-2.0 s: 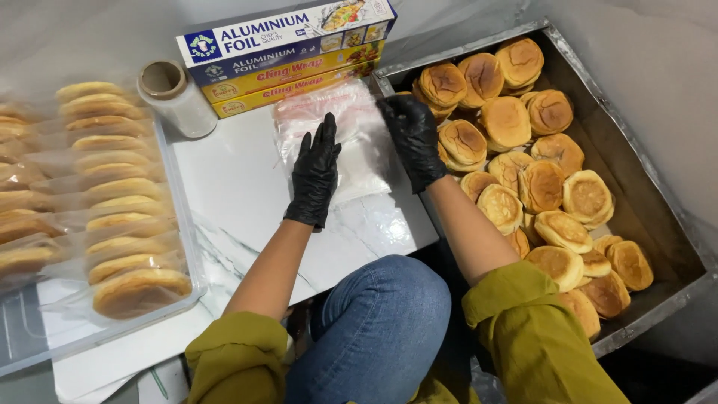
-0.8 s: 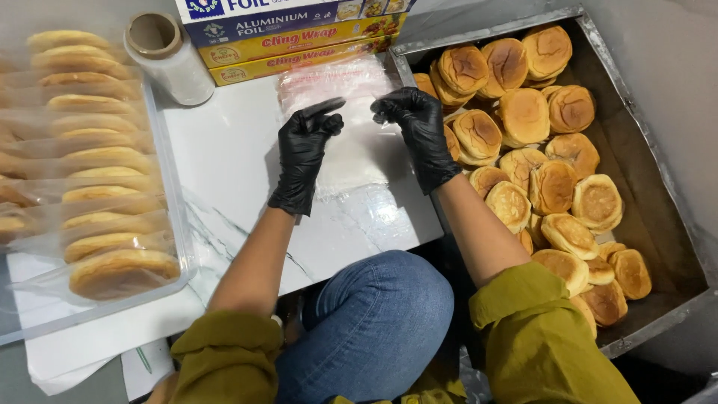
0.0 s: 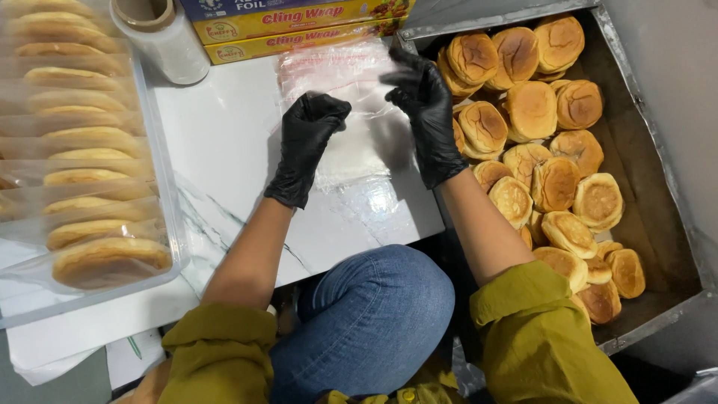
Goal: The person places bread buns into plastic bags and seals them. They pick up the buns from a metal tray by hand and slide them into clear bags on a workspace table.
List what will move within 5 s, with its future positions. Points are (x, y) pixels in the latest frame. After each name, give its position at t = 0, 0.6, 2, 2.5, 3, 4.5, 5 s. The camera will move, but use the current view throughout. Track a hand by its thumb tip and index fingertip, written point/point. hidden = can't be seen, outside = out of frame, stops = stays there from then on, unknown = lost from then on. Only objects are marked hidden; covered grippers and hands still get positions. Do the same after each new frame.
clear zip bag with red seal line: (361, 140) (331, 124) (358, 121) (359, 119) (364, 122) (341, 128) (343, 133)
left hand: (346, 107)/(338, 104) (352, 124)/(371, 102) (322, 99)/(324, 103) (319, 104)/(326, 104) (314, 110)/(325, 107) (282, 86)/(283, 90) (289, 109)/(299, 93)
right hand: (407, 77)/(403, 57) (353, 119)/(360, 57) (408, 74)/(404, 75) (412, 71)/(427, 47) (422, 71)/(432, 49) (401, 89)/(401, 50) (381, 93)/(381, 92)

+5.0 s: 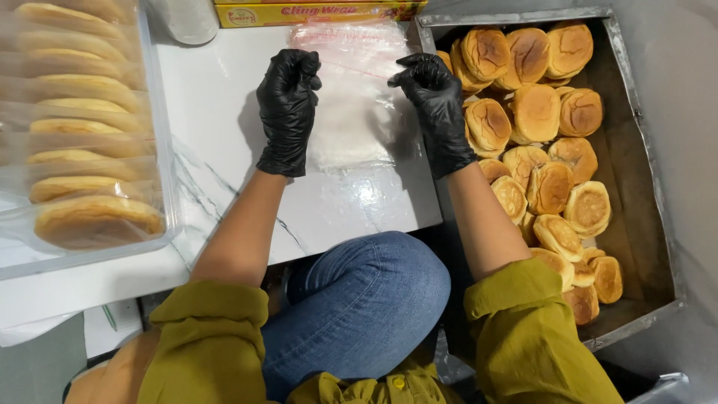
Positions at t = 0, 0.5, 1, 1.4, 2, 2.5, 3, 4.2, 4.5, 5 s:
left hand: (302, 81)/(315, 64) (290, 55)/(295, 55) (299, 78)/(311, 61) (301, 78)/(312, 59) (307, 63)/(313, 60) (309, 64)/(316, 62) (311, 67)/(322, 61) stops
right hand: (398, 74)/(397, 73) (416, 69)/(410, 69) (402, 70)/(398, 61) (400, 74)/(401, 59) (431, 64)/(420, 58) (408, 70)/(404, 63) (412, 75)/(409, 76) (409, 70)/(406, 72) (418, 77)/(405, 80) (416, 69)/(413, 65)

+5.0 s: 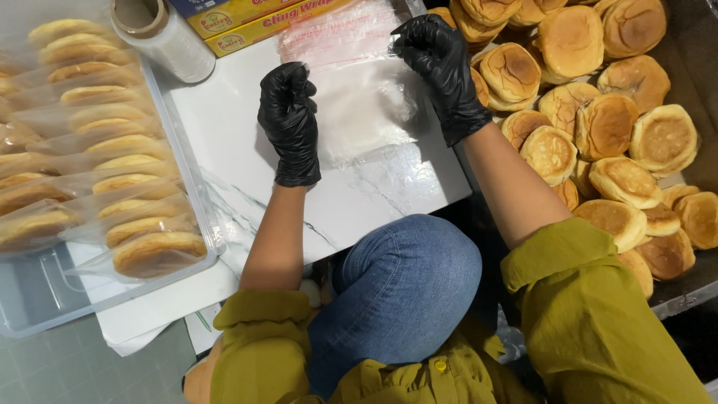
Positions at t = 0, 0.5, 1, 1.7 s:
right hand: (400, 45)/(396, 41) (404, 53)/(389, 44) (419, 44)/(404, 47) (404, 40)/(392, 35)

